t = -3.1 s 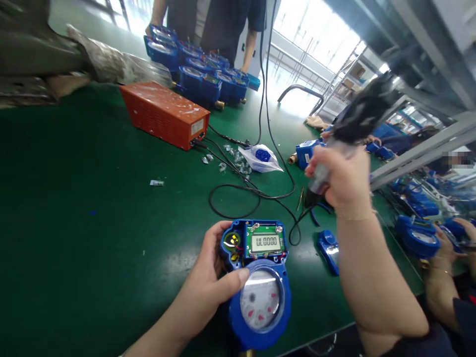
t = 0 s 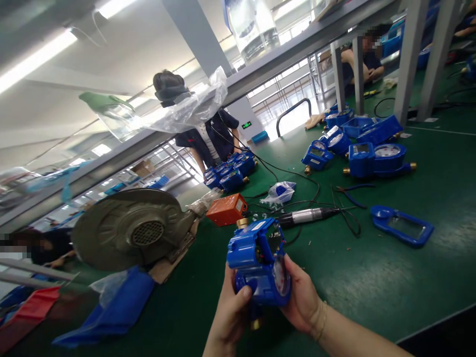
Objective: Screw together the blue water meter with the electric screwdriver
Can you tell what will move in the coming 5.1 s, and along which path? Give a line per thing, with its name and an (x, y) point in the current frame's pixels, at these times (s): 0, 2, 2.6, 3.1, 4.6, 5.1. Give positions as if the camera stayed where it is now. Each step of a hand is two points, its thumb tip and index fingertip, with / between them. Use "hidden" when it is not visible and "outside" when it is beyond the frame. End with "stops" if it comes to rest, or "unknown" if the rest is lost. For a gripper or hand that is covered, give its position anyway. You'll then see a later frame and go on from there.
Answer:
blue water meter with open display housing: (258, 266) (254, 256) (271, 268) (292, 246) (256, 240) (287, 279)
right hand: (284, 252)/(265, 250) (253, 305)/(271, 242) (282, 289)/(297, 250) (321, 260)/(310, 247) (299, 242)/(280, 228) unknown

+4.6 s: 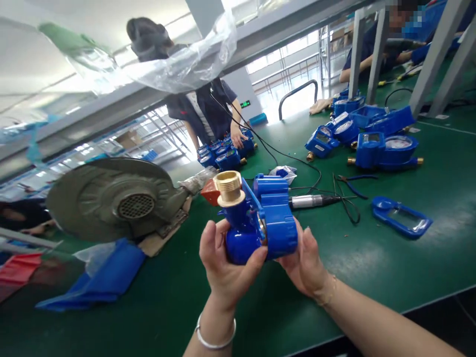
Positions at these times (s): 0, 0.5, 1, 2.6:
blue water meter with open display housing: (258, 220) (294, 260) (280, 241) (263, 241)
left hand: (264, 247)/(211, 224) (273, 347)/(277, 272) (271, 287)/(215, 268) unknown

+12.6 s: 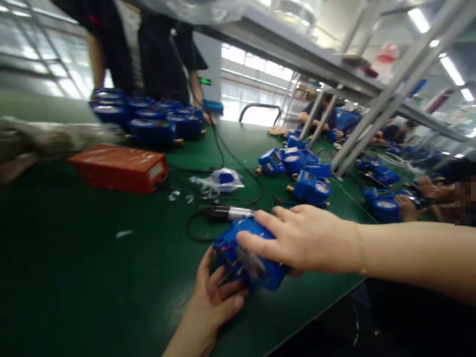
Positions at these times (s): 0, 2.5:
blue water meter with open display housing: (251, 253) (270, 261)
left hand: (244, 303)/(217, 254) (213, 289)/(247, 271)
right hand: (274, 260)/(238, 241) (303, 275)/(256, 215)

